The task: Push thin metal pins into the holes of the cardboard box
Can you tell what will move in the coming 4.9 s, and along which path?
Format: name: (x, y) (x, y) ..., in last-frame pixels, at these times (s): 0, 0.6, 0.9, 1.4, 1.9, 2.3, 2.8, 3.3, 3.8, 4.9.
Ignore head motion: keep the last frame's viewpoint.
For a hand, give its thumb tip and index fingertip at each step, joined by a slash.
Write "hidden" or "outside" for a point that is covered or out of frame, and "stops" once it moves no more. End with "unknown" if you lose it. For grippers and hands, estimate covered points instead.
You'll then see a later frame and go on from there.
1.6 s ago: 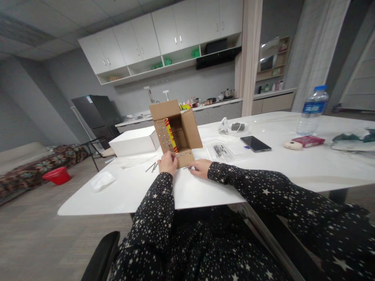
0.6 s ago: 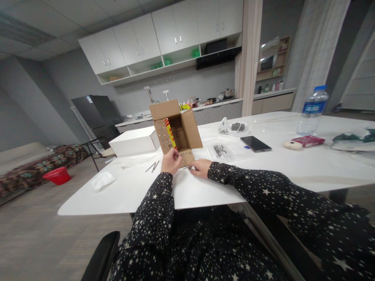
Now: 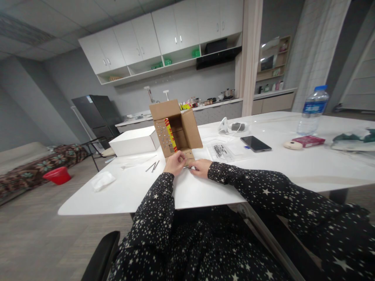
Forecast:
left hand: (185, 160)/(184, 159) (187, 165)/(188, 164) (187, 166)/(189, 165) (187, 166)/(189, 165) (179, 159)/(179, 157) (178, 158)/(177, 157) (177, 158)/(177, 157) (177, 158)/(176, 157) (177, 156)/(176, 156) (185, 157)/(182, 157)

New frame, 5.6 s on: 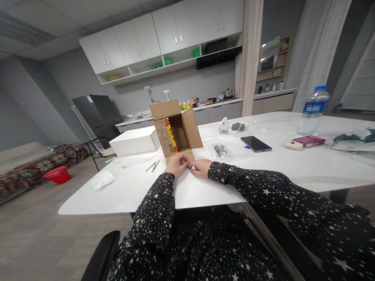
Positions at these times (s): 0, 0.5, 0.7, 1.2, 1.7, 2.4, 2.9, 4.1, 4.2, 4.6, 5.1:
thin metal pin: hidden hidden hidden hidden hidden (177, 156) (177, 156) (176, 155) (176, 154) (179, 154) (185, 158)
left hand: (187, 163)/(188, 162) (188, 165)/(189, 165) (188, 165)/(190, 164) (185, 162)/(186, 161) (178, 159)/(178, 157) (177, 158)/(178, 157) (178, 158)/(179, 156) (176, 156)/(176, 154) (176, 155)/(175, 153) (180, 156)/(179, 155) (185, 160)/(185, 158)

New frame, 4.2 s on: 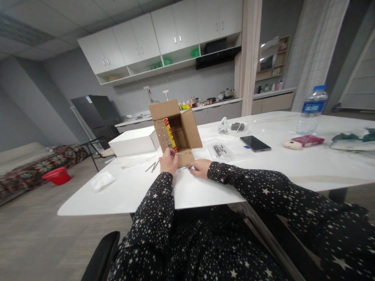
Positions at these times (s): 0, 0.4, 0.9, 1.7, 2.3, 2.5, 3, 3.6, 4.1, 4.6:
thin metal pin: (176, 155) (179, 154) (185, 158) (187, 164) hidden hidden hidden hidden hidden hidden
left hand: (176, 155)/(175, 153) (179, 156)/(178, 155) (185, 160)/(184, 158) (187, 163)/(187, 163) (180, 159)/(180, 159) (177, 158)/(177, 156) (179, 159)/(179, 156) (179, 157)/(178, 155) (178, 154)/(177, 153) (182, 155)/(180, 156)

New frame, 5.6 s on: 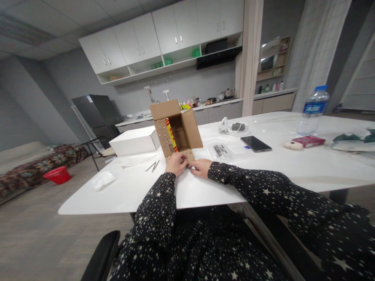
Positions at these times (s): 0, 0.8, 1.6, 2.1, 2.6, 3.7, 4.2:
thin metal pin: hidden hidden (181, 152) (181, 152) (181, 152) (190, 158) (191, 164)
left hand: (185, 161)/(186, 159) (183, 158)/(183, 155) (183, 154)/(183, 153) (183, 155)/(183, 153) (183, 154)/(183, 153) (189, 159)/(189, 158) (188, 163)/(190, 162)

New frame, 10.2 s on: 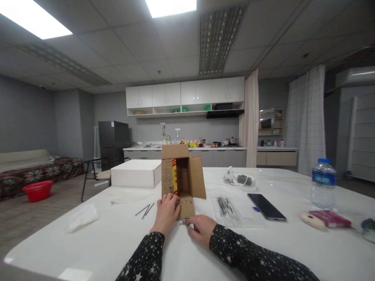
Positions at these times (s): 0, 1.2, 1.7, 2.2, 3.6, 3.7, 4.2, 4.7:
thin metal pin: hidden hidden hidden (179, 200) (188, 204) (188, 208) (188, 216) (188, 219)
left hand: (178, 204)/(180, 202) (178, 201)/(179, 202) (179, 202)/(180, 202) (180, 200)/(180, 201) (182, 205)/(185, 203) (183, 207)/(186, 205) (183, 215)/(186, 215) (185, 216)/(186, 216)

